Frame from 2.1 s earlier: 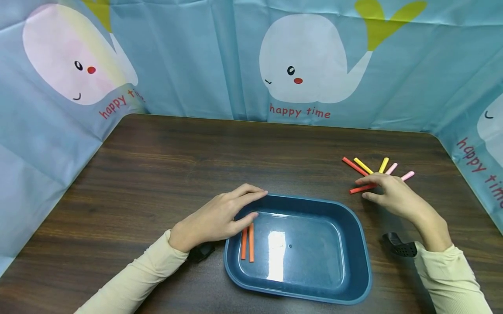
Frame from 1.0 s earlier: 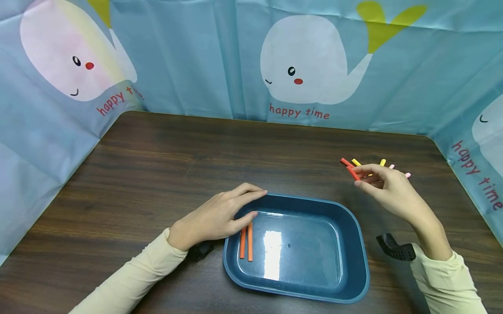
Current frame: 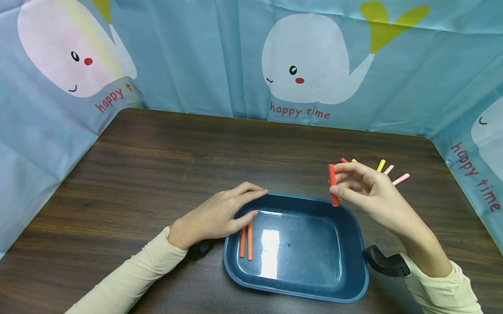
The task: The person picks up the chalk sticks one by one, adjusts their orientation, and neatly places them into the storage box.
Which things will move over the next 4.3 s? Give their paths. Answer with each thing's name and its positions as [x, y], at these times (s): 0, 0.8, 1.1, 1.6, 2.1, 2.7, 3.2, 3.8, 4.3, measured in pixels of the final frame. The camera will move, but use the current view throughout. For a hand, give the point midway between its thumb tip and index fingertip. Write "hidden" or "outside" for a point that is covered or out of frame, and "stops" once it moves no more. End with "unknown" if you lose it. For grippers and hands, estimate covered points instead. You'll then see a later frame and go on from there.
red chalk stick: [333, 185] [301, 198] [290, 204] [280, 216] [273, 225] [266, 233] [261, 238] [254, 240] [254, 240]
right hand: [329, 181] [294, 195] [284, 201] [273, 212] [265, 221] [258, 228] [255, 231] [255, 230] [261, 231]

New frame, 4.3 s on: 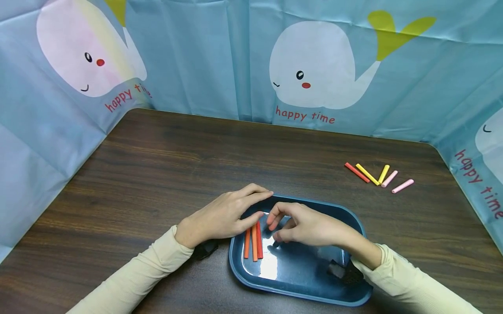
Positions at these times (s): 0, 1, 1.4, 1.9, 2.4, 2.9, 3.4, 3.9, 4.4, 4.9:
right hand: [267, 232] [308, 198] [331, 183] [346, 175] [354, 171] [355, 170] [351, 170] stops

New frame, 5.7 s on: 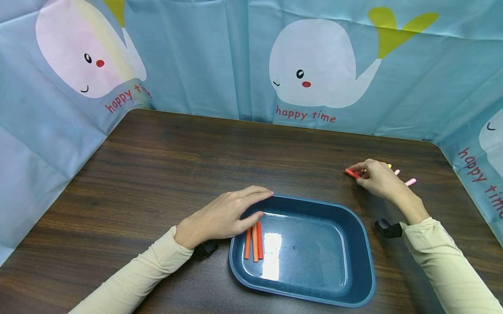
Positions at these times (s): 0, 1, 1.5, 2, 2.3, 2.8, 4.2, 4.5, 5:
red chalk stick: [358, 177] [353, 177] [348, 180] [339, 185] [329, 191] [318, 200] [282, 233] [279, 234] [273, 239]
right hand: [351, 175] [346, 176] [340, 177] [330, 182] [320, 188] [309, 196] [273, 230] [270, 230] [264, 233]

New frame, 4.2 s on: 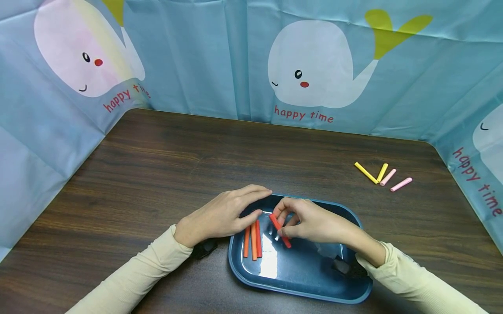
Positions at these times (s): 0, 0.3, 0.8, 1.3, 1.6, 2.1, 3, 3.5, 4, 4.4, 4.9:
red chalk stick: [281, 231] [278, 232] [272, 238] [271, 236] [265, 238] stops
right hand: [272, 228] [269, 229] [263, 231] [263, 227] [262, 227] [270, 226] [296, 199] [311, 185] [323, 178] [333, 173] [345, 170]

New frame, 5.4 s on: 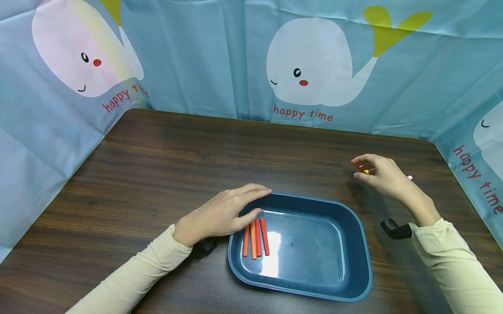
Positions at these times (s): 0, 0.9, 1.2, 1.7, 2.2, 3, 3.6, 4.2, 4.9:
yellow chalk stick: [366, 172] [365, 171] [365, 170] [362, 173] [359, 172] [360, 174] [353, 176] [338, 185] [314, 198]
right hand: [350, 168] [360, 167] [360, 169] [357, 171] [353, 171] [354, 171] [347, 173] [331, 179] [307, 193]

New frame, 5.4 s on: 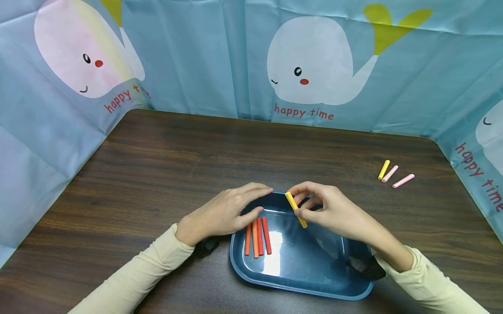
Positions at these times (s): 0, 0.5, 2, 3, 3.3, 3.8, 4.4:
yellow chalk stick: [296, 210] [285, 221] [275, 233] stops
right hand: [288, 206] [276, 217] [266, 225] [280, 212] [288, 203] [303, 188] [318, 178]

